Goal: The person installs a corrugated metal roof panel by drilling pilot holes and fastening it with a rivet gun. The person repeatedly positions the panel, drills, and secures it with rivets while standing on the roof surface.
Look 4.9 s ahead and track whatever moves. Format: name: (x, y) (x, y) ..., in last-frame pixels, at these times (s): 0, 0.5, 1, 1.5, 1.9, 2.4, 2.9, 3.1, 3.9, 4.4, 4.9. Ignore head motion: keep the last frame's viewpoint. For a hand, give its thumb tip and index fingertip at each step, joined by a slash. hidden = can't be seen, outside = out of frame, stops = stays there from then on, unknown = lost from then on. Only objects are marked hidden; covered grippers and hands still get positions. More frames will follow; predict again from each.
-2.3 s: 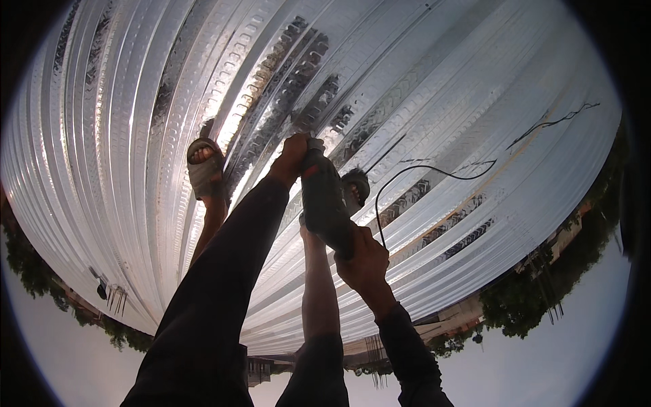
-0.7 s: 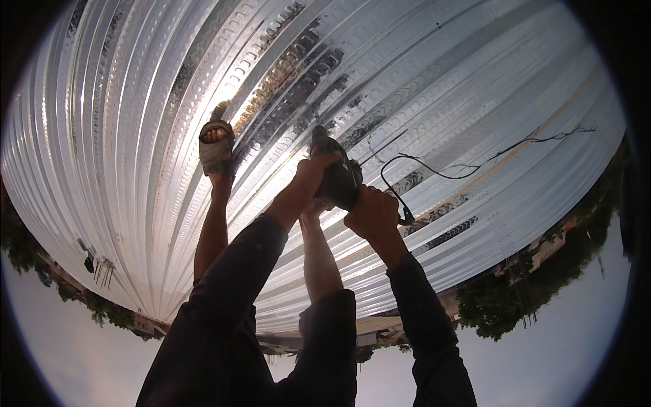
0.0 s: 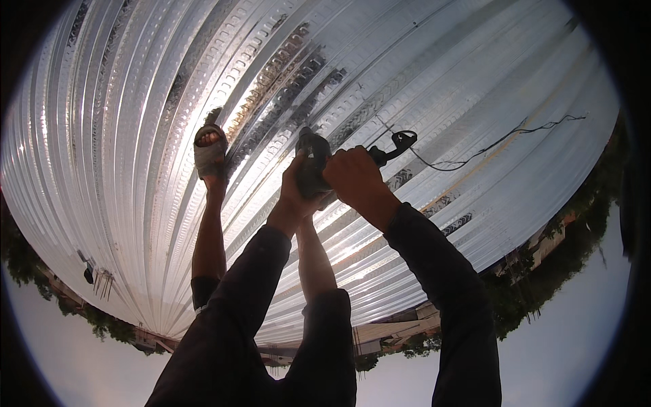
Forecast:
black corded electric drill: (314, 168) (358, 264) (436, 310) (443, 313) (472, 292) (582, 190) hidden hidden hidden hidden hidden
left hand: (315, 164)/(319, 153) (316, 281)/(319, 271) (208, 363)/(209, 333) (60, 322)/(72, 292) unknown
right hand: (336, 183)/(336, 180) (353, 305)/(357, 296) (420, 330)/(419, 323) (420, 331)/(425, 323) (456, 308)/(451, 309) (579, 206)/(570, 209) unknown

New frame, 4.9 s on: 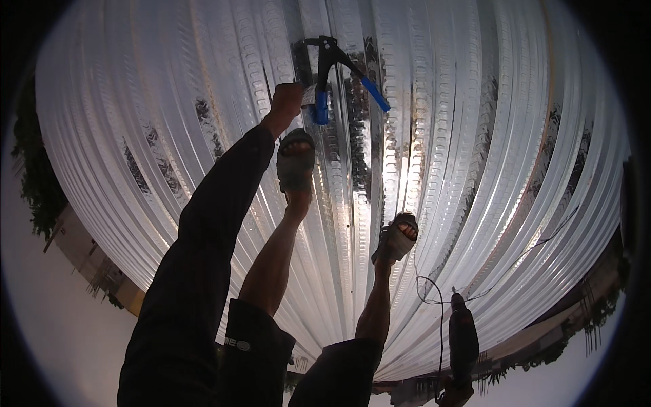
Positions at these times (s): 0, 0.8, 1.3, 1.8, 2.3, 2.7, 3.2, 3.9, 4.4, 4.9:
black corded electric drill: (463, 338) (458, 335) (429, 342) (366, 300) (355, 288) (353, 279) (339, 279) (345, 280) (343, 284) (371, 301)
blue-handled rivet gun: (334, 65) (348, 153) (316, 305) (292, 304) (307, 314) stops
left hand: (305, 96)/(299, 95) (336, 158)/(324, 154) (307, 278)/(300, 272) (287, 269)/(282, 268) (287, 266)/(284, 262) (300, 253)/(295, 248) (314, 253)/(305, 245) (345, 279)/(351, 265) (340, 282)/(349, 268) (359, 292)/(370, 283)
right hand: (446, 378)/(457, 371) (444, 364)/(451, 360) (422, 361)/(428, 356) (374, 310)/(383, 302) (363, 296)/(372, 289) (363, 287)/(375, 281) (351, 282)/(357, 286) (351, 296)/(347, 282) (349, 300)/(344, 287) (371, 322)/(384, 311)

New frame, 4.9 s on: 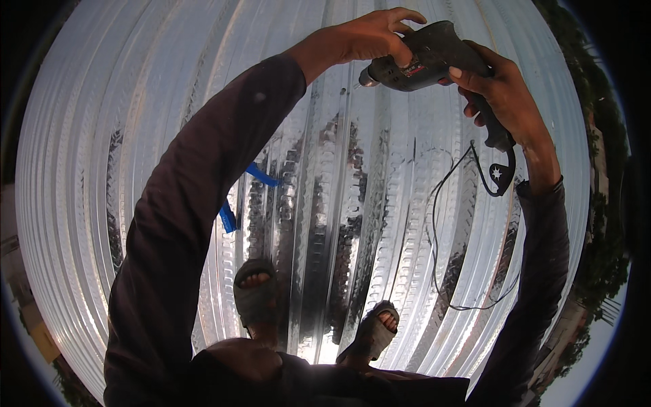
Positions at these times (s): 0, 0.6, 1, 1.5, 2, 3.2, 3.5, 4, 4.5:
black corded electric drill: (427, 58) (511, 206) (500, 205) (467, 190) (451, 191) (444, 200) (442, 197) (449, 189) (446, 194)
blue-handled rivet gun: (249, 177) (249, 177) (249, 177) (249, 177) (249, 177) (249, 177) (249, 177) (214, 171) (190, 192)
left hand: (399, 60)/(413, 30) (331, 95)/(332, 89) (331, 84)/(322, 85) (358, 187)/(355, 177) (233, 127)/(225, 130) (336, 85)/(334, 84) (337, 89)/(333, 82) (214, 180)/(197, 175) (219, 216)/(210, 206)
right hand: (453, 73)/(458, 55) (538, 231)/(522, 226) (527, 235)/(511, 228) (489, 218)/(475, 210) (471, 223)/(457, 214) (456, 233)/(439, 223) (448, 230)/(435, 220) (437, 212)/(446, 198) (245, 197)/(262, 174)

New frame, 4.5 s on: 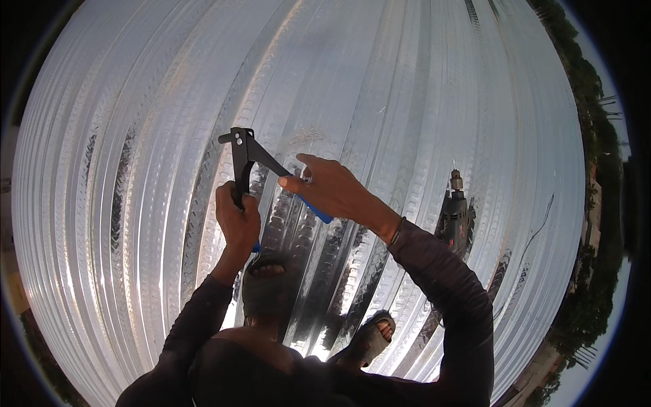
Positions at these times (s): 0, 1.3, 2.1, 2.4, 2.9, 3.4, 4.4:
blue-handled rivet gun: (249, 161) (402, 118) (405, 115) (406, 116) (405, 114) (408, 122) (404, 116)
left hand: (246, 198)/(239, 186) (382, 114)/(381, 113) stops
right hand: (289, 182)/(304, 166) (411, 131)/(414, 127) stops

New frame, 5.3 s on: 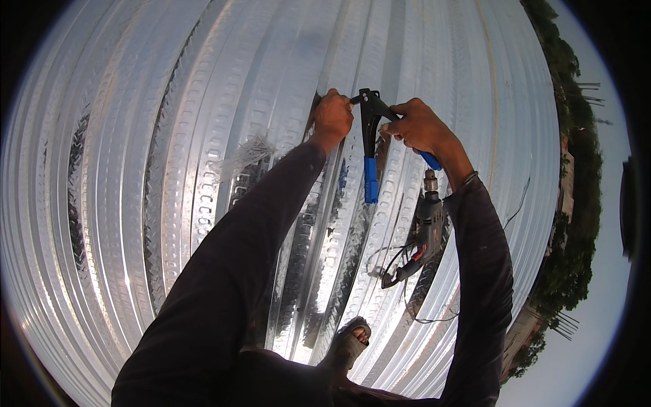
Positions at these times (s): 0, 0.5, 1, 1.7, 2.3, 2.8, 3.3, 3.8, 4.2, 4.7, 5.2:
blue-handled rivet gun: (374, 116) (373, 116) (365, 124) (351, 130) (355, 120) (355, 126) (358, 121) (357, 124) (352, 127) (380, 116) (346, 191)
left hand: (350, 104)/(349, 106) (351, 106)/(349, 106) (358, 172)/(363, 195) (337, 167)/(353, 184) (338, 169)/(351, 189) (343, 171)/(357, 188) (337, 172)/(350, 189) (369, 197)/(363, 195) (360, 193)/(354, 193) (363, 181)/(363, 192) (301, 244)/(298, 246)
right hand: (387, 129)/(393, 128) (386, 130)/(392, 123) (369, 132)/(380, 128) (329, 152)/(342, 154) (354, 137)/(370, 140) (341, 148)/(350, 157) (358, 134)/(377, 144) (342, 141)/(347, 150) (336, 147)/(344, 156) (392, 136)/(392, 143) (419, 210)/(413, 211)

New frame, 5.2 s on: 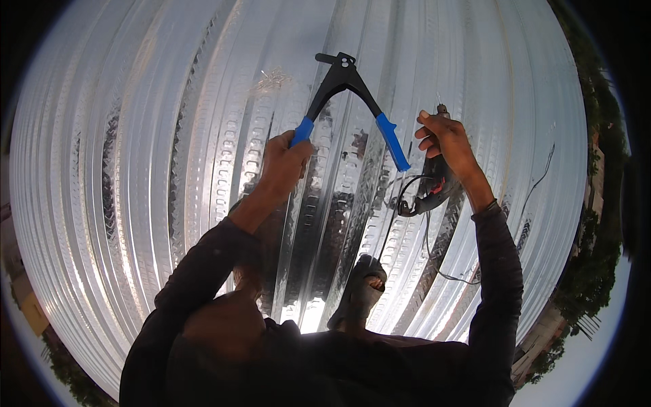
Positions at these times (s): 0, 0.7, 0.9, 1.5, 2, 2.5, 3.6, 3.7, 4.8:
black corded electric drill: (439, 168) (438, 155) (449, 161) (407, 292) (352, 280) (364, 278) (343, 286) (343, 288) (364, 301)
blue-handled rivet gun: (344, 85) (191, 179) (205, 170) (212, 164) (209, 169) stops
left hand: (310, 146)/(309, 150) (180, 223)/(184, 224) (189, 207)/(191, 208) (202, 191)/(202, 196) (181, 242)/(181, 233) (216, 255)/(216, 248) (323, 299)/(345, 268) (323, 299)/(344, 268) (345, 276)/(364, 247)
right hand: (421, 119)/(420, 128) (439, 175)/(433, 172) (459, 184)/(451, 179) (416, 321)/(427, 315) (370, 305)/(384, 293) (377, 300)/(389, 290) (342, 325)/(355, 289) (342, 325)/(353, 290) (371, 332)/(393, 297)

